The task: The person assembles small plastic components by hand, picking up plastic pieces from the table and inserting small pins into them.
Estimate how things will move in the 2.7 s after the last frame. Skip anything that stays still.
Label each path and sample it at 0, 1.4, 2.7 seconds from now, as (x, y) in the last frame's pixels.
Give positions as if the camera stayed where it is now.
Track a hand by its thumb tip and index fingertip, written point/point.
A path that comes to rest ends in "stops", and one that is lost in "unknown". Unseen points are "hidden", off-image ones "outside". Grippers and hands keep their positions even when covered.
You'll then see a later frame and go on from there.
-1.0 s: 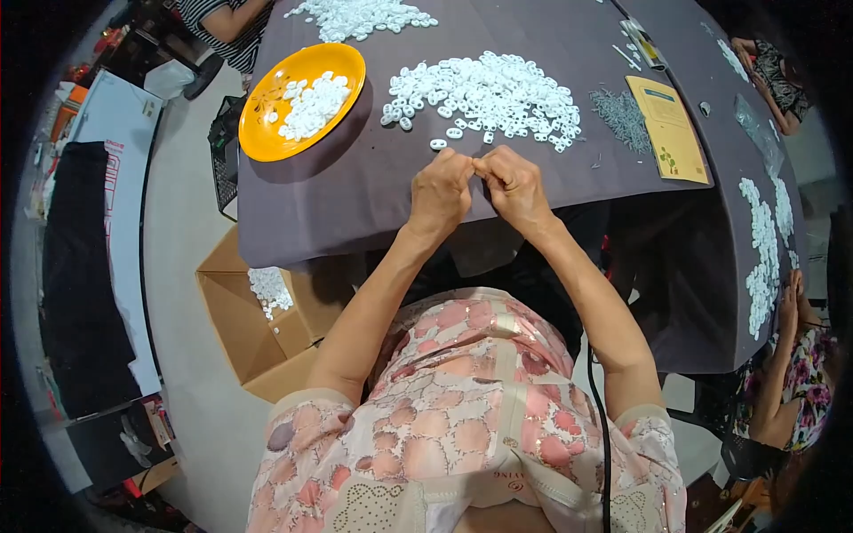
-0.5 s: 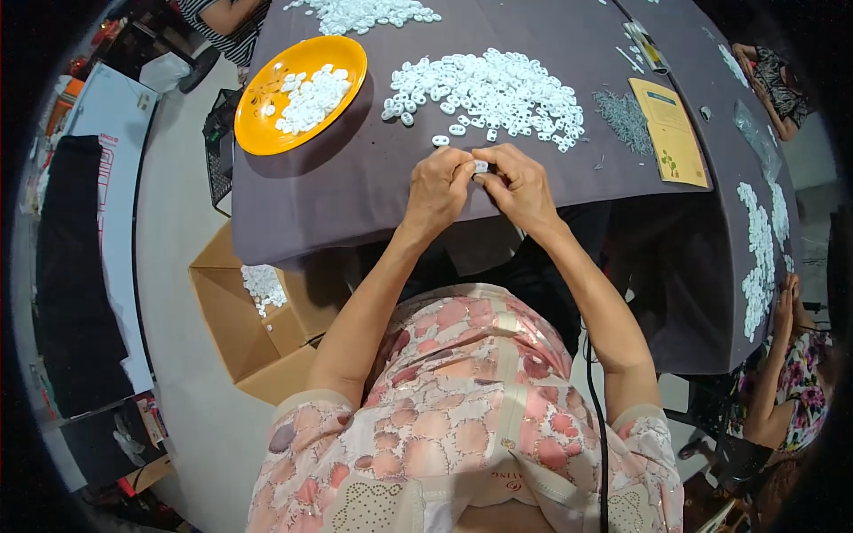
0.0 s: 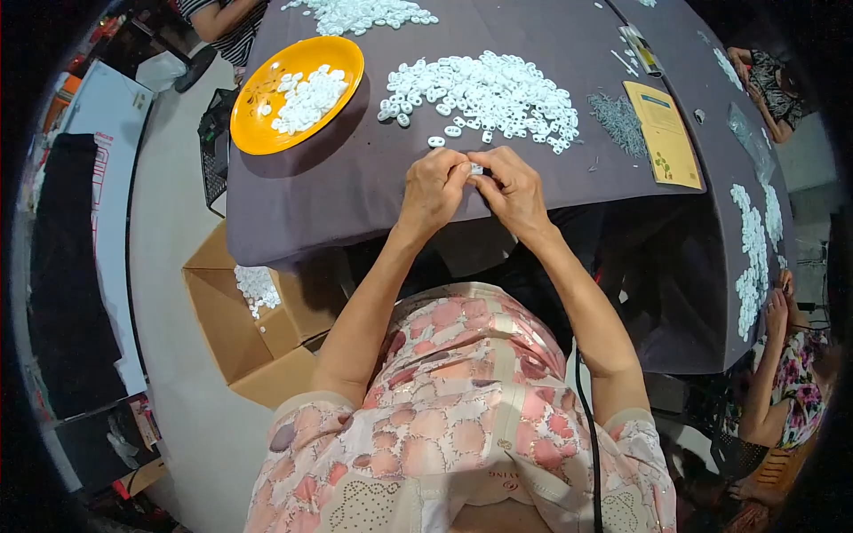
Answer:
right hand: (473, 178)/(474, 157) (478, 156)/(474, 150) (473, 171)/(470, 148)

